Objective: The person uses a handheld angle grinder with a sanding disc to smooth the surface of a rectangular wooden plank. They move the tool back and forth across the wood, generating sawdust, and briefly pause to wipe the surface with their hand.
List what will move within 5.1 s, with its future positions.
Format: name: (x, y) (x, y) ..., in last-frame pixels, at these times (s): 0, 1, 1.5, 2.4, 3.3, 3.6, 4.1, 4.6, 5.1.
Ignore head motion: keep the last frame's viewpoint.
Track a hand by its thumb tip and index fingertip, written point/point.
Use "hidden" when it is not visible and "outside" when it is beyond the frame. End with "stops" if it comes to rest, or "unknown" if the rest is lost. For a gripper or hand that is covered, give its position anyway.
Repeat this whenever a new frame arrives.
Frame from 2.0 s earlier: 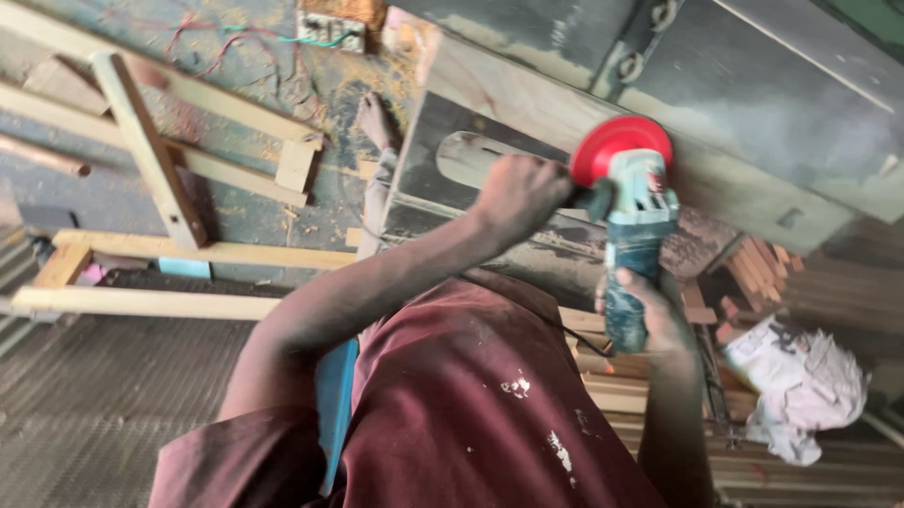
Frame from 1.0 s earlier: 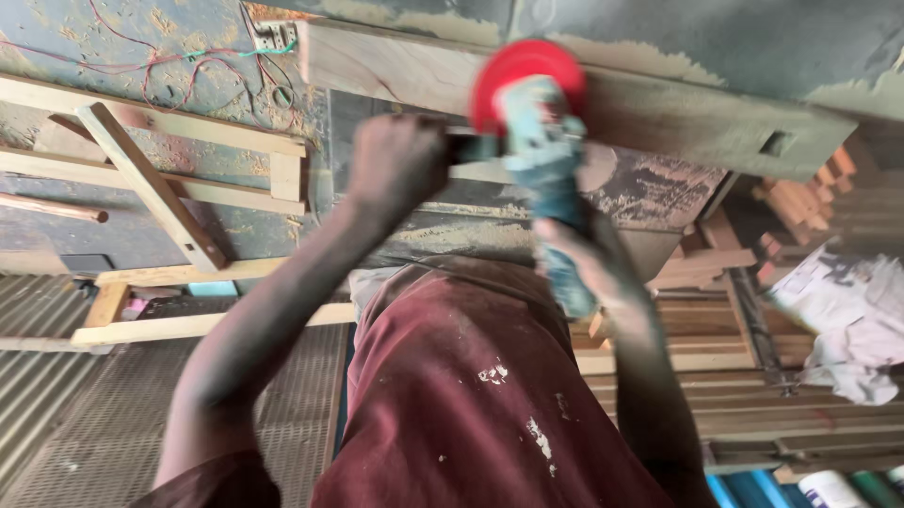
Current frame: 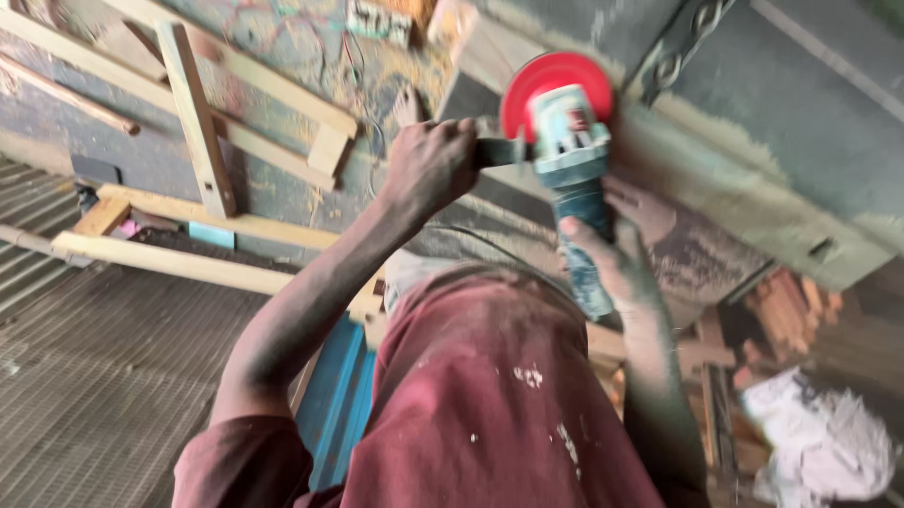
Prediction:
teal angle grinder with red sanding disc: (572, 167) (719, 275) (780, 299) (813, 312) (746, 258) (882, 360) (830, 319) (902, 375) (899, 369)
left hand: (474, 144)/(461, 139) (636, 214)/(626, 206) (690, 244)/(694, 227) (732, 243)/(718, 243) (681, 220)/(665, 221) (835, 292)/(819, 289) (775, 268)/(772, 272) (837, 295)/(821, 296) (854, 298)/(846, 292)
right hand: (571, 224)/(568, 215) (706, 320)/(689, 314) (764, 333)/(744, 320) (806, 356)/(779, 345) (792, 331)/(754, 312) (868, 402)/(837, 387) (835, 379)/(800, 365) (896, 415)/(858, 397) (890, 404)/(843, 384)

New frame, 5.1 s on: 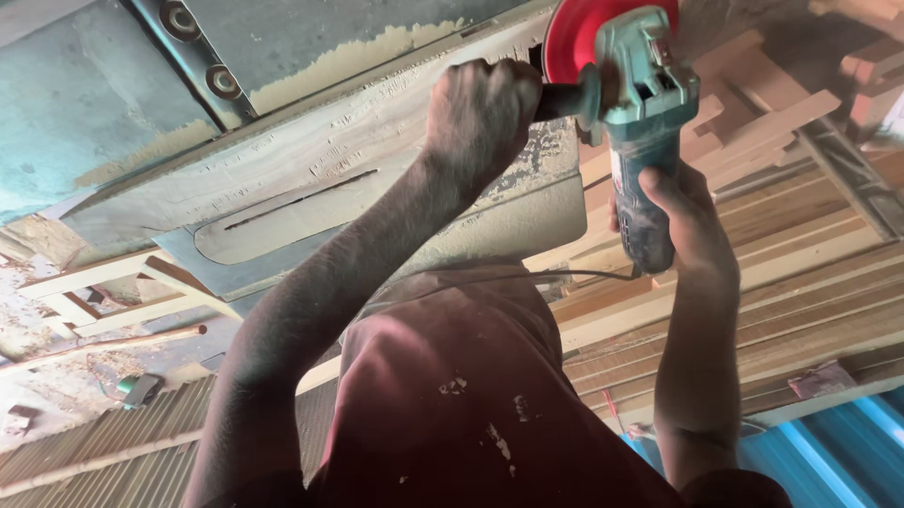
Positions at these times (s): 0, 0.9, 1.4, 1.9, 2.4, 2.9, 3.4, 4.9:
teal angle grinder with red sanding disc: (646, 124) (478, 197) (739, 163) (812, 163) (730, 151) (672, 172) (343, 190) (160, 255)
left hand: (520, 98)/(511, 99) (373, 211)/(375, 210) (591, 122)/(602, 96) (273, 196)/(228, 204) (208, 180)/(229, 164) (211, 173)/(217, 167) (297, 332)/(255, 334) (161, 268)/(179, 281)
right hand: (653, 184)/(627, 182) (499, 257)/(499, 236) (691, 233)/(698, 211) (700, 241)/(709, 180) (628, 226)/(632, 190) (582, 245)/(594, 220) (364, 270)/(374, 235) (154, 332)/(201, 282)

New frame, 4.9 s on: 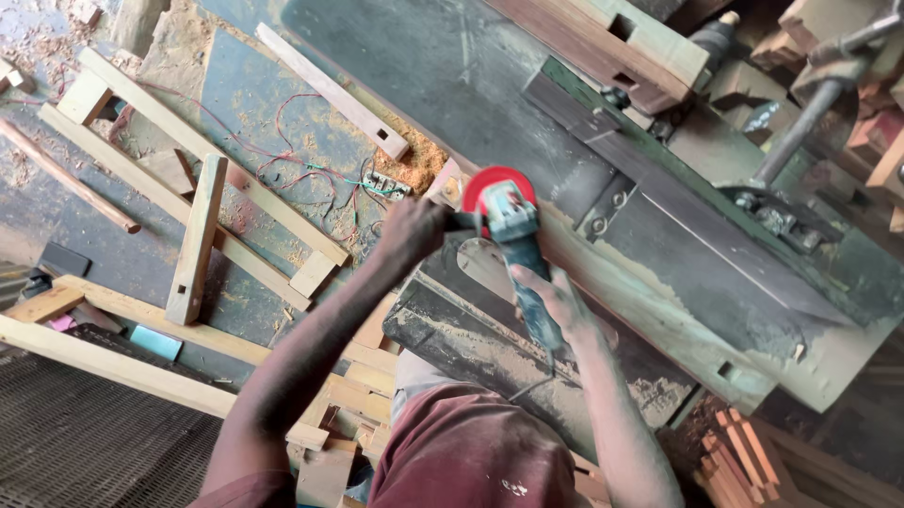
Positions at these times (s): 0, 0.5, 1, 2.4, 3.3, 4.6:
teal angle grinder with red sanding disc: (516, 237) (638, 315) (568, 275) (577, 303) (595, 329) (524, 253)
left hand: (448, 218)/(431, 229) (558, 277)/(561, 280) (485, 248)/(485, 251) (517, 276)/(504, 274) (516, 293)/(514, 294) (454, 233)/(445, 236)
right hand: (518, 274)/(517, 274) (632, 355)/(624, 347) (569, 314)/(565, 314) (587, 357)/(580, 352) (594, 369)/(586, 364) (529, 295)/(523, 298)

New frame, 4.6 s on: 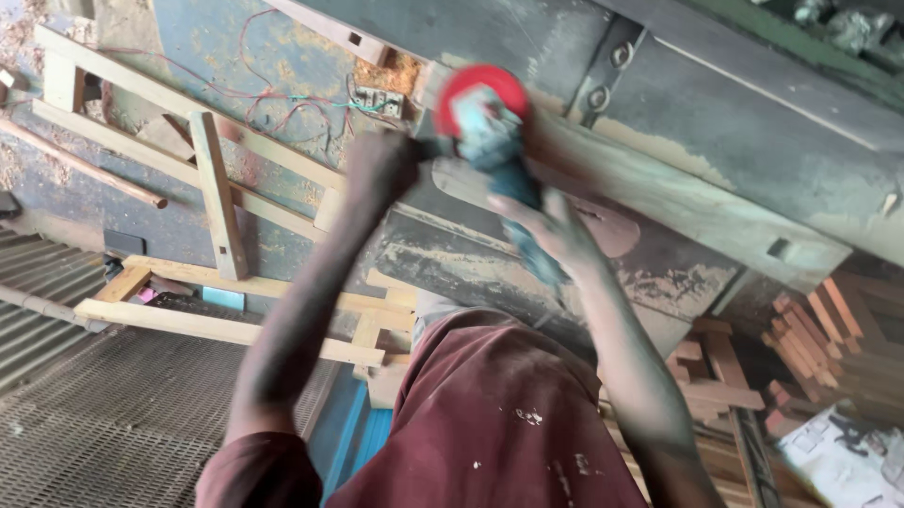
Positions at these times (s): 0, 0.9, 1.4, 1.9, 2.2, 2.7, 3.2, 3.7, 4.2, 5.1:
teal angle grinder with red sanding disc: (496, 152) (720, 275) (757, 273) (776, 290) (673, 224) outside (753, 279) outside outside (848, 355)
left hand: (420, 153)/(412, 161) (606, 239)/(608, 237) (651, 239)/(642, 234) (671, 257)/(665, 257) (612, 203)/(589, 214) (825, 307)/(818, 302) (697, 253)/(676, 254) (849, 324)/(838, 320) (837, 317)/(829, 316) (760, 304)/(748, 307)
right hand: (497, 208)/(503, 208) (729, 325)/(711, 311) (788, 335)/(769, 335) (811, 353)/(787, 328) (722, 299)/(700, 284) outside/(883, 385) (790, 345)/(771, 324) (900, 424)/(871, 412) outside/(873, 405) (866, 406)/(841, 397)

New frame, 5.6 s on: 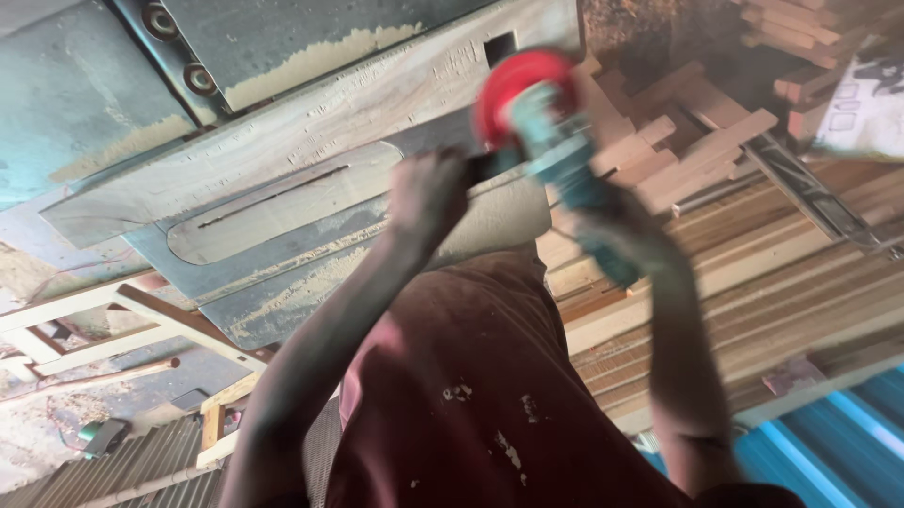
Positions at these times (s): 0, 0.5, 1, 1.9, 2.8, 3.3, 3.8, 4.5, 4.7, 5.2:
teal angle grinder with red sanding disc: (562, 159) (639, 138) (610, 105) (549, 141) (167, 279) (56, 296) (321, 192) (364, 199) (222, 252) (76, 292)
left hand: (451, 179)/(454, 179) (522, 139)/(524, 143) (506, 91)/(496, 86) (448, 164)/(446, 173) (141, 318)/(138, 323) (74, 326)/(71, 331) (255, 224)/(254, 226) (287, 232)/(287, 230) (173, 285)/(172, 286) (72, 322)/(72, 328)
right hand: (568, 220)/(566, 208) (639, 195)/(634, 174) (606, 169)/(598, 165) (569, 210)/(566, 192) (189, 330)/(218, 300) (41, 376)/(102, 327) (339, 258)/(357, 237) (389, 261)/(397, 239) (235, 316)/(260, 292) (79, 372)/(125, 332)

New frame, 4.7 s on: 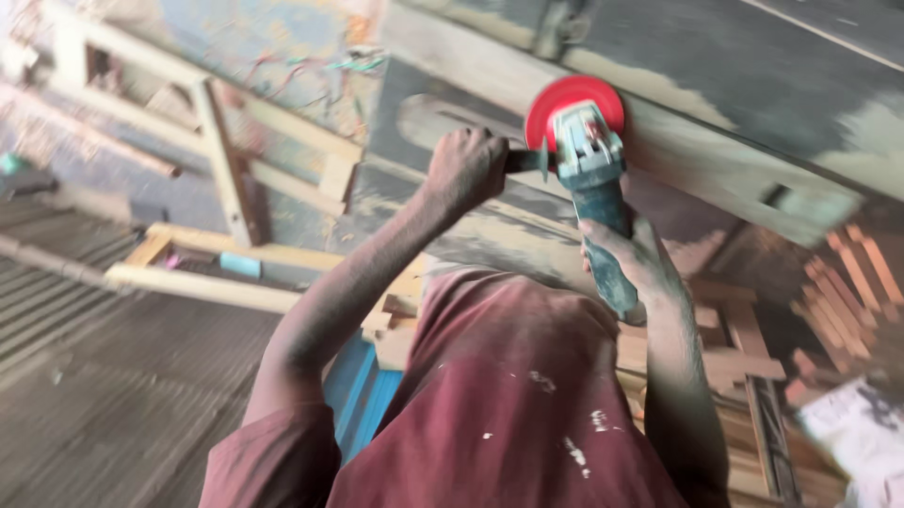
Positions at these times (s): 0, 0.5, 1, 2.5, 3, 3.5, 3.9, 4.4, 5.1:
teal angle grinder with red sanding disc: (592, 175) (476, 112) (841, 291) (767, 253) outside outside outside outside outside
wooden plank with square hole: (621, 124) (621, 124) (621, 124) (621, 124) (621, 124) (634, 136) (636, 150) (678, 134) (679, 129)
left hand: (491, 161)/(486, 161) (400, 122)/(393, 126) (745, 236)/(752, 231) (687, 219)/(673, 218) (794, 281)/(787, 281) (716, 210)/(757, 129) (660, 186)/(701, 117) (690, 183)/(748, 102) (677, 142)/(725, 70)
right hand: (583, 227)/(584, 224) (479, 173)/(494, 170) (818, 326)/(803, 317) (805, 322)/(784, 303) outside/(889, 376) outside outside outside (879, 404)/(867, 383)

